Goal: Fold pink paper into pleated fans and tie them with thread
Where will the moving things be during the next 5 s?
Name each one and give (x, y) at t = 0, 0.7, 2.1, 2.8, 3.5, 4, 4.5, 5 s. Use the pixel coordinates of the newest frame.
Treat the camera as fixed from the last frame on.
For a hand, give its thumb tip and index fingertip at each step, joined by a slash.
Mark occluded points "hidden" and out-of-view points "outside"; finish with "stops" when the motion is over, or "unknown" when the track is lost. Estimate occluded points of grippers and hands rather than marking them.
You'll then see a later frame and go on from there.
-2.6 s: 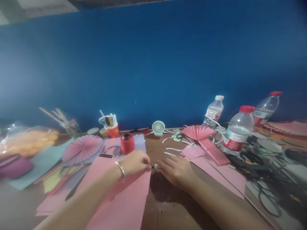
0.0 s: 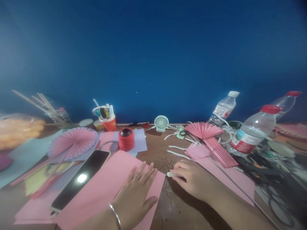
large pink paper sheet: (115, 195) (128, 198) hidden hidden (143, 177) (144, 178) (141, 189) (141, 190)
white-handled craft knife: (169, 174) (186, 201) (192, 187) (188, 182) (185, 177) (183, 175) (185, 191) (183, 189)
left hand: (155, 196)/(158, 171) outside/(174, 195) unknown
right hand: (175, 176)/(172, 177) (193, 202)/(186, 202) (200, 191)/(198, 197) (196, 185)/(193, 190) (192, 179)/(188, 184) (191, 177)/(186, 182) (194, 196)/(188, 200) (192, 192)/(187, 196)

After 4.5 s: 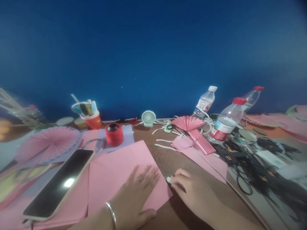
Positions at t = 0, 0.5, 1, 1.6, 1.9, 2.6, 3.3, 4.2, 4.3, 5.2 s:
large pink paper sheet: (127, 184) (127, 185) (127, 186) (126, 187) (127, 187) (127, 188) (127, 188) hidden hidden (128, 191)
white-handled craft knife: (169, 180) (168, 178) (166, 175) (163, 175) (163, 176) (162, 173) (162, 172) (161, 169) (160, 168) (160, 171)
right hand: (178, 183)/(173, 187) (176, 180)/(172, 185) (173, 177)/(170, 183) (170, 177)/(170, 184) (170, 178)/(169, 185) (169, 174)/(166, 180) (171, 173)/(166, 179) (168, 170)/(164, 176) (167, 169)/(164, 175) (168, 172)/(168, 179)

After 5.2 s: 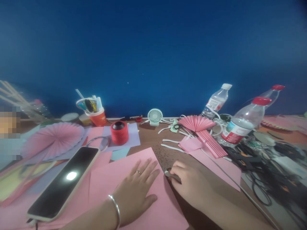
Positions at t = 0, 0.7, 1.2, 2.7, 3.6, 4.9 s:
white-handled craft knife: (167, 173) (166, 172) (166, 171) (163, 166) (164, 166) (159, 159)
left hand: (154, 194)/(162, 171) (153, 195)/(162, 168) (157, 193)/(162, 165) (157, 194)/(160, 165) (158, 195)/(157, 163) (157, 195)/(157, 162)
right hand: (176, 175)/(177, 182) (175, 174)/(175, 181) (174, 172)/(175, 180) (171, 167)/(171, 174) (172, 166)/(170, 173) (166, 159)/(166, 166)

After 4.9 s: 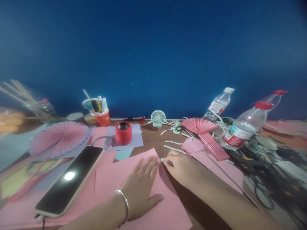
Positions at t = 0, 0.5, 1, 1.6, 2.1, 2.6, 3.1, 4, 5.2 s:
large pink paper sheet: (138, 194) (138, 200) (139, 199) (138, 199) (138, 197) (138, 197) (138, 198) (143, 201) (146, 204)
white-handled craft knife: (163, 160) (165, 170) (165, 169) (163, 167) (166, 167) (163, 163) (162, 153) (170, 147) (170, 147)
left hand: (160, 196)/(161, 163) (158, 191)/(160, 164) (158, 192)/(161, 163) (159, 192)/(160, 163) (158, 192)/(158, 161) (158, 193)/(159, 161) (159, 192)/(159, 161) (149, 169)/(153, 162) (150, 169)/(151, 168)
right hand: (169, 161)/(169, 167) (174, 171)/(176, 181) (173, 170)/(174, 178) (171, 167)/(172, 176) (173, 169)/(172, 176) (170, 163)/(169, 171) (167, 154)/(167, 159) (161, 170)/(157, 170) (160, 160)/(157, 159)

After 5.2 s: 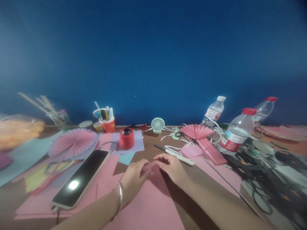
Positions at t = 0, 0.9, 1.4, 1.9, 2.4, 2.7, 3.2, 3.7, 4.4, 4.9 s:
large pink paper sheet: (145, 201) (155, 173) (155, 167) (157, 169) (156, 170) (159, 174) (159, 181) (161, 179) stops
left hand: (149, 170)/(151, 170) (137, 153)/(136, 157) (136, 153)/(135, 156) unknown
right hand: (158, 162)/(156, 160) (178, 155)/(182, 156) (178, 144)/(177, 145) (175, 155)/(173, 154) (176, 154)/(171, 155) (177, 153)/(170, 147) (165, 184)/(156, 162) (170, 186)/(158, 158) (171, 190)/(159, 159) (171, 191)/(159, 159)

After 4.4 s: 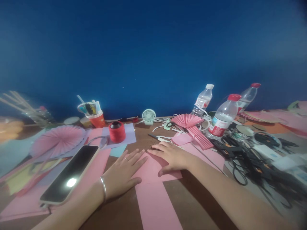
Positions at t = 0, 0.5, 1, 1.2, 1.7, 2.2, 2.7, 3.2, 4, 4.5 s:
right hand: (161, 177)/(149, 150) (161, 177)/(149, 150) (162, 177)/(148, 153) (162, 177)/(148, 153) (162, 176)/(149, 154) (161, 177)/(149, 155) (162, 175)/(146, 154) (173, 174)/(156, 152) (171, 168)/(170, 157) (166, 171)/(170, 161)

